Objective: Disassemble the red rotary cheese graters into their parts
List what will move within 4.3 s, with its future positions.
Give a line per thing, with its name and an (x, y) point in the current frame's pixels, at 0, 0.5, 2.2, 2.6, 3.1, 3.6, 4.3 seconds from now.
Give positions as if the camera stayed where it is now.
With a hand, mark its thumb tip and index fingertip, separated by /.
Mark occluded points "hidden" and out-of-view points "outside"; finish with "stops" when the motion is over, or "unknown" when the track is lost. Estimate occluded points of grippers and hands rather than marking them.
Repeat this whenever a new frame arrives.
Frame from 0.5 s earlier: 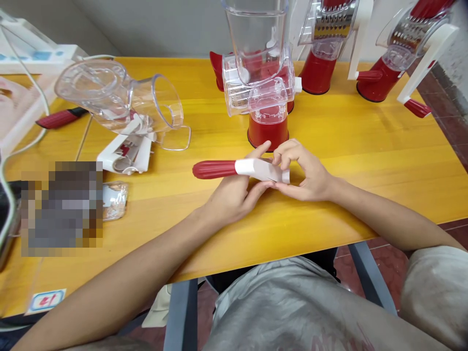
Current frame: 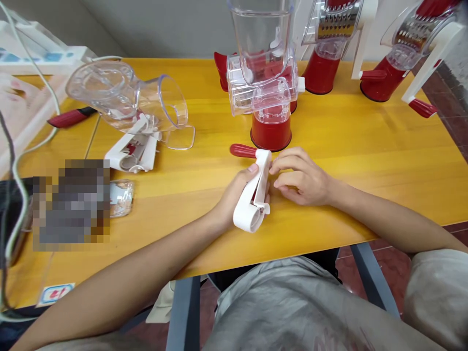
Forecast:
white crank handle with red grip: (254, 187) (255, 193) (255, 195) (281, 137) (271, 164) (268, 176) (266, 176)
left hand: (265, 159)/(265, 185) (273, 167)/(266, 188) (277, 169)/(264, 195) (262, 172)/(270, 175) (266, 183)/(269, 165) (274, 183)/(274, 171) (274, 184)/(275, 173)
right hand: (278, 185)/(275, 185) (271, 190)/(277, 190) (272, 191)/(269, 192) (278, 167)/(282, 138) (283, 170)/(297, 123) (280, 176)/(285, 171) (278, 177)/(281, 172)

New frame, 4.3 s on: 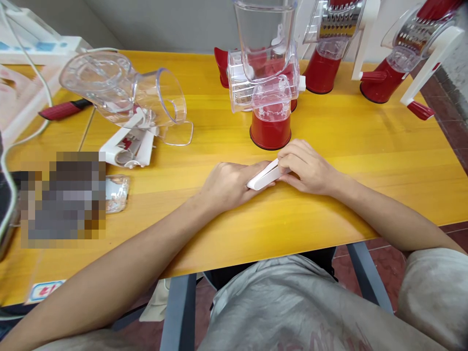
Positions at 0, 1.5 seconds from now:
left hand: (273, 182)/(274, 171) (271, 178)/(251, 185)
right hand: (277, 176)/(280, 170) (282, 173)/(269, 155)

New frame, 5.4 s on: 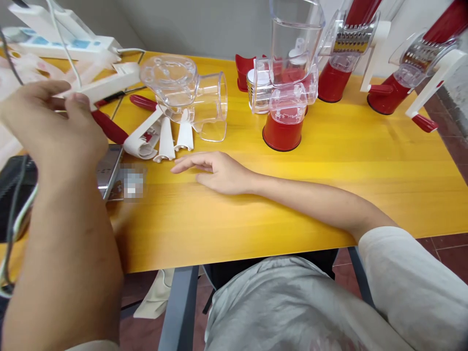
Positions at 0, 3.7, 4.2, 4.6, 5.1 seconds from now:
clear plastic grater housing: (287, 70) (287, 70) (287, 70) (290, 85) (288, 96)
red grater base: (283, 132) (283, 132) (284, 132) (281, 152) (279, 160)
right hand: (200, 179)/(169, 175) (216, 137)/(213, 153) (317, 90)/(300, 84) (306, 139)/(302, 130) (332, 115)/(322, 117)

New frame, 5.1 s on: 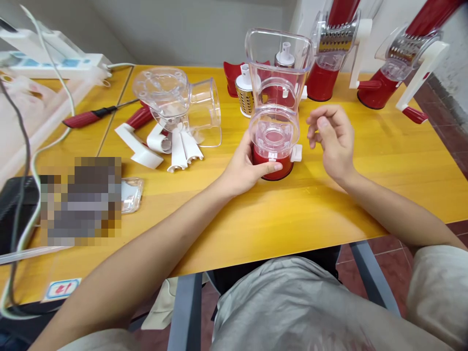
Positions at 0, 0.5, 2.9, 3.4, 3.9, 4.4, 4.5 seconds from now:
clear plastic grater housing: (276, 99) (274, 99) (227, 140) (202, 145) (181, 149) (160, 135) (160, 135)
red grater base: (273, 162) (273, 162) hidden (285, 143) (285, 143) (285, 147) (286, 147)
left hand: (284, 169)/(271, 126) (284, 168)/(270, 131) (258, 200)/(200, 139) unknown

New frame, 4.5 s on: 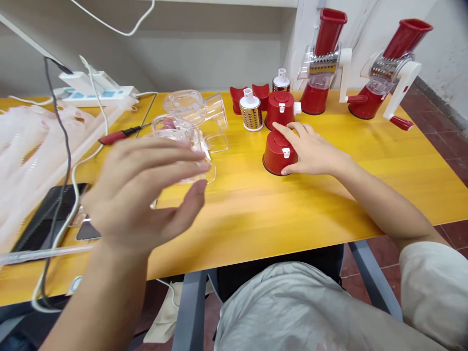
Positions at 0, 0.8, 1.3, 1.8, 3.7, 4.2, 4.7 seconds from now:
red grater base: (280, 153) (269, 145) (274, 151) stops
red rotary grater with clear housing: (319, 78) (319, 78) (320, 78) (321, 79) (255, 191) (255, 197) (253, 189)
red food pusher: (330, 31) (330, 31) (330, 31) (333, 37) (237, 158) (282, 95) (343, 10)
white crank handle with red grip: (344, 76) (344, 76) (344, 76) (346, 80) (306, 194) (307, 195) (303, 188)
left hand: (207, 193)/(210, 172) (268, 163)/(271, 154) (268, 170)/(269, 167) (272, 176)/(272, 174) (205, 176)/(228, 155) (203, 171)/(232, 146) (207, 168)/(234, 151)
right hand: (282, 173)/(273, 123) (269, 153)/(264, 114) unknown

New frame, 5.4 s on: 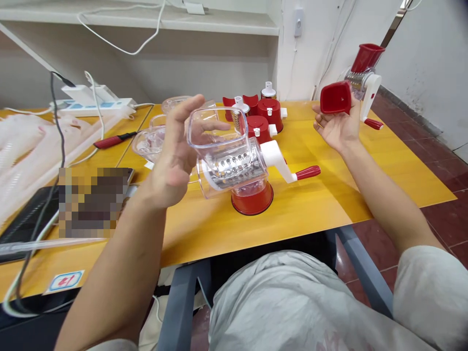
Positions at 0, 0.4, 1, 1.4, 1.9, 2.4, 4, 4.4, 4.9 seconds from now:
red rotary grater with clear housing: (238, 168) (241, 164) (248, 157) (253, 155) stops
red food pusher: (336, 98) (317, 124) (292, 110) stops
white crank handle with red grip: (282, 165) (283, 164) (291, 158) (293, 153) (293, 161) (293, 159) (306, 148) (323, 115) (270, 205)
left hand: (182, 180)/(202, 105) (229, 194)/(230, 144) (244, 183)/(234, 135) (248, 181)/(231, 133) (246, 172)/(235, 158) (244, 170)/(239, 168) unknown
right hand: (357, 85)/(321, 104) (311, 126)/(322, 114) unknown

